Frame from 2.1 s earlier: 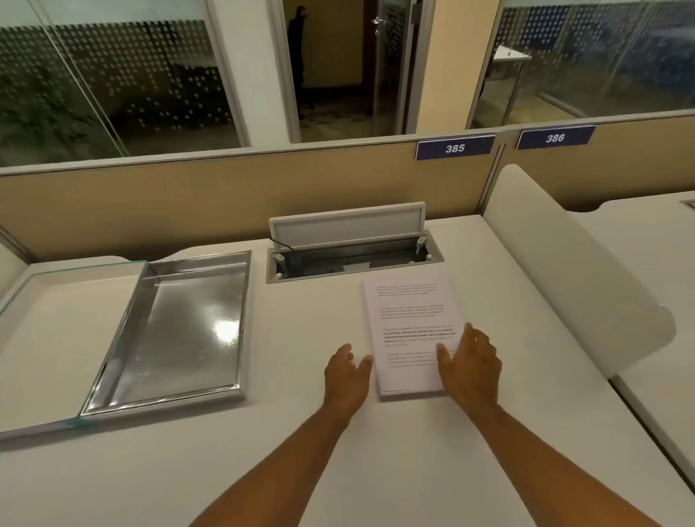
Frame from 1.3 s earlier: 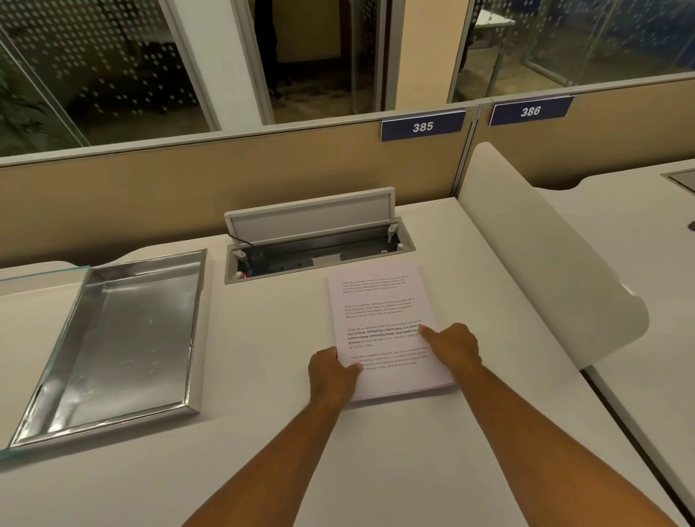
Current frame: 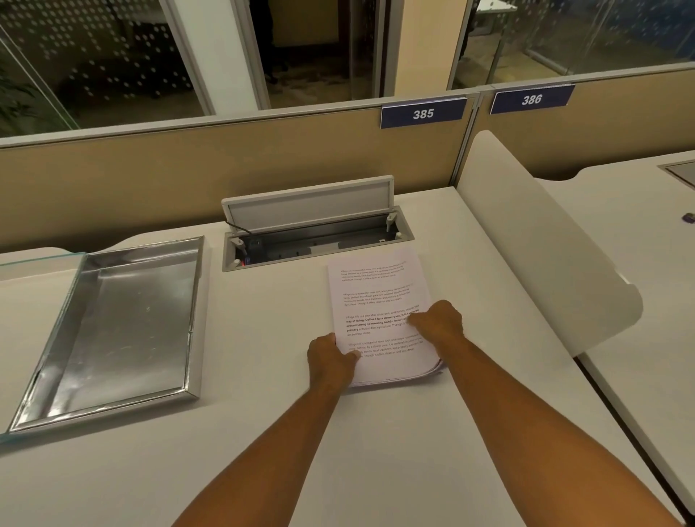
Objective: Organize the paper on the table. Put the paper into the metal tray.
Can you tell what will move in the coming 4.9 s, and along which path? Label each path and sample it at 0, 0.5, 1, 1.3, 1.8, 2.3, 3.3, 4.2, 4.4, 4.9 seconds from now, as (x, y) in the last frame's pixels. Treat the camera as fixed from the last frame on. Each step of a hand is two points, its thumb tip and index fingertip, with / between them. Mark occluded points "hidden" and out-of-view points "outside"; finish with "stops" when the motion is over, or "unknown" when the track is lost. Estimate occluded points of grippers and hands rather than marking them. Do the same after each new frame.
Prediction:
stack of printed paper: (384, 315) (383, 314) (387, 314) (382, 303) (313, 324) (281, 352) (281, 354) (120, 321) (133, 327) (135, 324)
left hand: (356, 349)/(343, 341) (354, 351)/(341, 345) (356, 352)/(345, 343) (334, 315)/(340, 334) (254, 326)/(257, 313) (218, 372)/(219, 350) (222, 389)/(223, 373) (66, 340)/(83, 330) (75, 340)/(94, 328) (82, 336)/(99, 328)
right hand: (408, 321)/(426, 319) (401, 310)/(415, 307) (417, 313)/(419, 317) (417, 302)/(413, 298) (356, 341)/(360, 328) (316, 371)/(330, 340) (335, 366)/(328, 359) (156, 308)/(164, 313) (163, 311)/(165, 319) (142, 312)/(166, 310)

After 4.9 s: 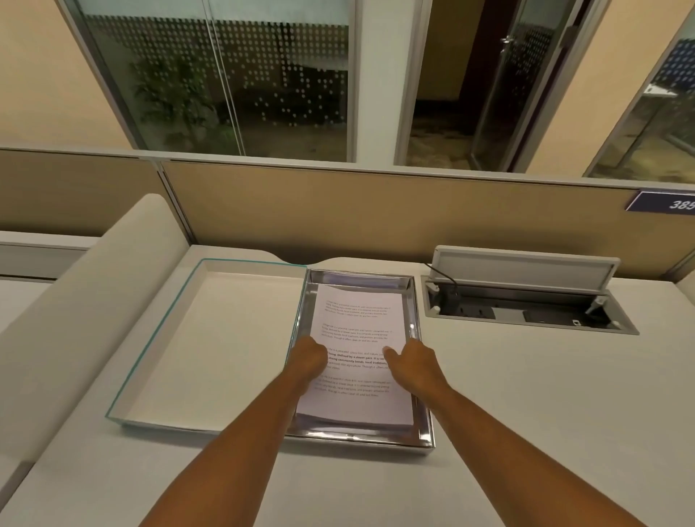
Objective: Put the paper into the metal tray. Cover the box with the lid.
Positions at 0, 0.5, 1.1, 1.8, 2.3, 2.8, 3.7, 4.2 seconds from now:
teal and white box lid: (219, 340) (219, 340) (219, 340) (219, 340) (223, 339) (224, 311) (352, 337) (353, 347)
left hand: (316, 351)/(320, 344) (329, 357)/(321, 344) (334, 423)/(344, 382) (248, 382)/(190, 359) (200, 418)/(168, 430) (221, 396)/(181, 371) (352, 450)/(365, 394) (361, 474)/(361, 414)
right hand: (384, 345)/(394, 346) (359, 437)/(382, 390) (360, 442)/(383, 394) (361, 443)/(382, 393) (365, 442)/(381, 393) (366, 443)/(382, 394) (438, 399)/(446, 370) (412, 410)/(429, 386)

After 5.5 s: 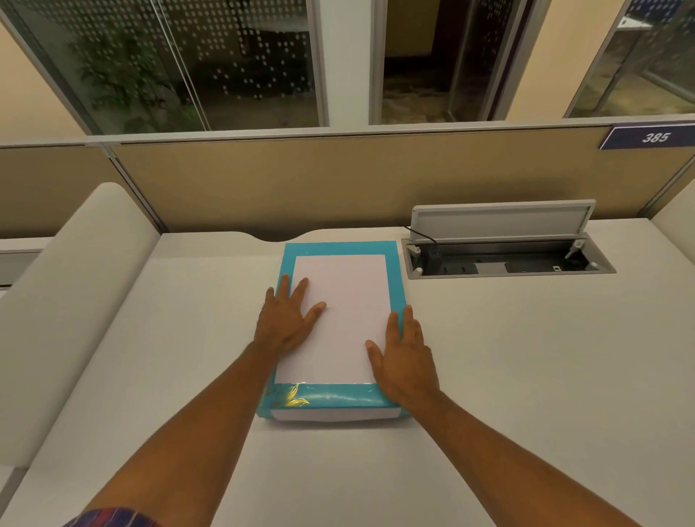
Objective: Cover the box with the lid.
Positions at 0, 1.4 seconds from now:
left hand: (322, 302)/(301, 280) (360, 341)/(330, 304)
right hand: (367, 341)/(394, 312) (408, 353)/(428, 313)

